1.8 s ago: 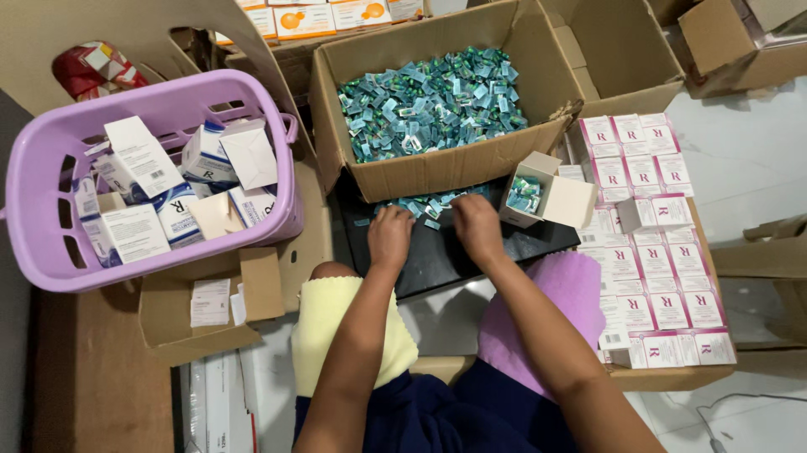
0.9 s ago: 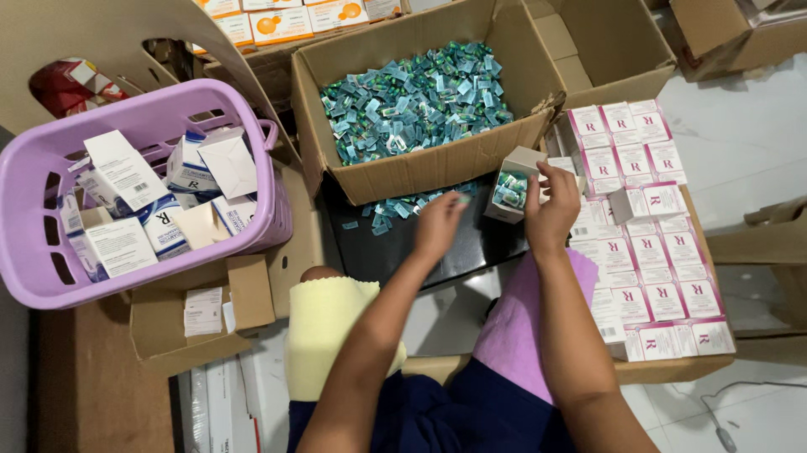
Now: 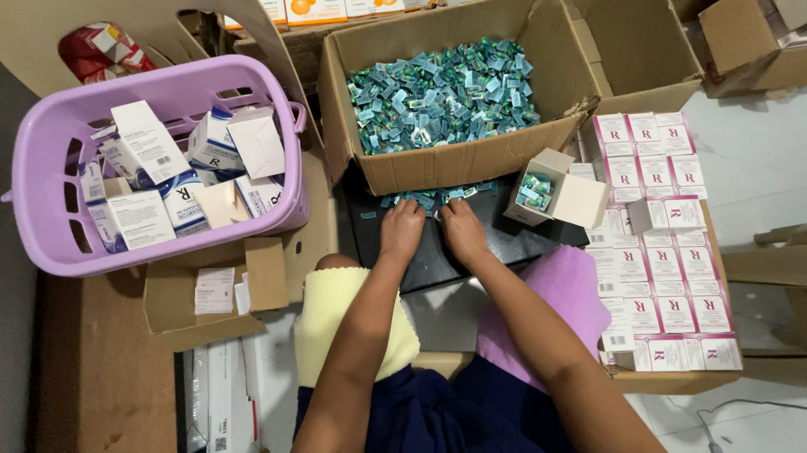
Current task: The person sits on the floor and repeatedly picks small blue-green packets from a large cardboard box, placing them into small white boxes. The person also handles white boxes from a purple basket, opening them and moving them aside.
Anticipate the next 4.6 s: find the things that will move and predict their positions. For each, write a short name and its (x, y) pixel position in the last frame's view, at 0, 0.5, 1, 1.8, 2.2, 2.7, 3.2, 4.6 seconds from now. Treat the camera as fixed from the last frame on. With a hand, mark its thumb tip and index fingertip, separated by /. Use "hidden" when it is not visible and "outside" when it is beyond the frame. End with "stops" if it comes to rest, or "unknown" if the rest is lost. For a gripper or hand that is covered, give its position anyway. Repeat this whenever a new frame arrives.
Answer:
left hand: (418, 218)/(419, 217) (428, 216)/(427, 210) (517, 195)/(520, 176) (423, 216)/(425, 212) (447, 221)/(446, 212) (484, 209)/(489, 190) (427, 216)/(428, 213) (401, 219)/(401, 209)
right hand: (444, 222)/(444, 217) (527, 189)/(529, 179) (562, 180)/(564, 171) (453, 219)/(457, 214) (557, 182)/(561, 174) (514, 192)/(512, 182) (444, 216)/(442, 213) (428, 224)/(419, 213)

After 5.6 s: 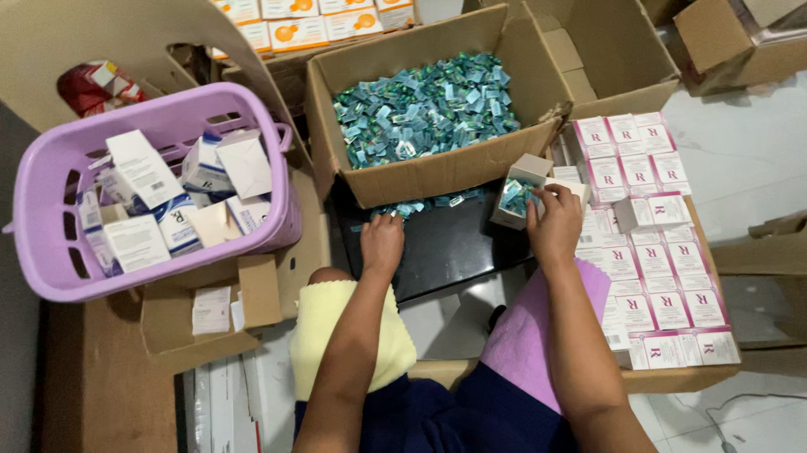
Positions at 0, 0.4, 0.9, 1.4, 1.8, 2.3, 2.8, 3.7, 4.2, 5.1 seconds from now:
left hand: (400, 226)/(399, 223) (510, 199)/(506, 186) (371, 225)/(371, 219) (388, 224)/(383, 221) (451, 239)/(446, 231) (428, 208)/(423, 198) (379, 235)/(378, 230) (488, 210)/(485, 199) (399, 217)/(394, 208) (407, 215)/(403, 216)
right hand: (531, 201)/(535, 190) (541, 185)/(543, 171) (395, 240)/(390, 228) (449, 215)/(444, 210) (543, 181)/(545, 171) (509, 192)/(508, 184) (404, 228)/(399, 213) (546, 185)/(550, 175) (441, 221)/(436, 212) (524, 193)/(530, 182)

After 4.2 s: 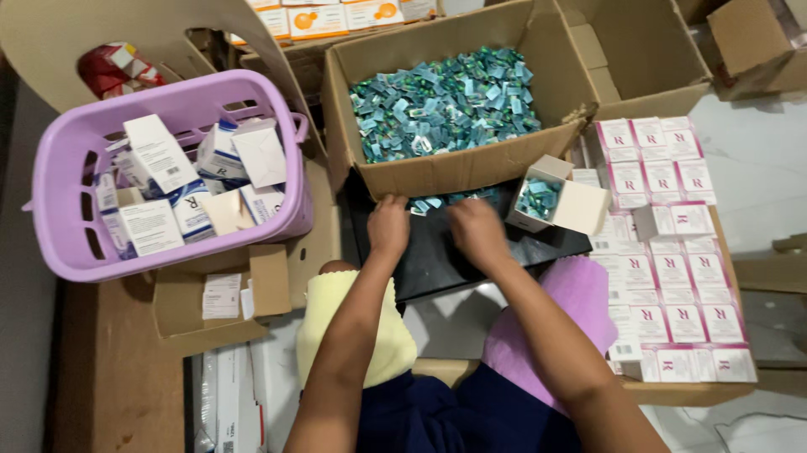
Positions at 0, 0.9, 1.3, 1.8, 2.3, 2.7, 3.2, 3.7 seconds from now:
small blue-green packet: hidden (419, 226) (419, 226) (417, 223) (442, 217) hidden hidden hidden
small blue-green packet: hidden hidden hidden hidden (413, 221) (444, 219) hidden hidden
left hand: (411, 214)/(407, 203) (420, 212)/(416, 213) (517, 205)/(519, 189) (407, 226)/(403, 217) (413, 223)/(410, 220) (441, 222)/(439, 217) (467, 210)/(466, 200) (438, 232)/(440, 213)
right hand: (455, 221)/(450, 211) (543, 199)/(551, 189) (569, 183)/(573, 173) (425, 231)/(425, 219) (442, 225)/(449, 208) (559, 182)/(576, 168) (532, 190)/(535, 176) (466, 222)/(462, 213)

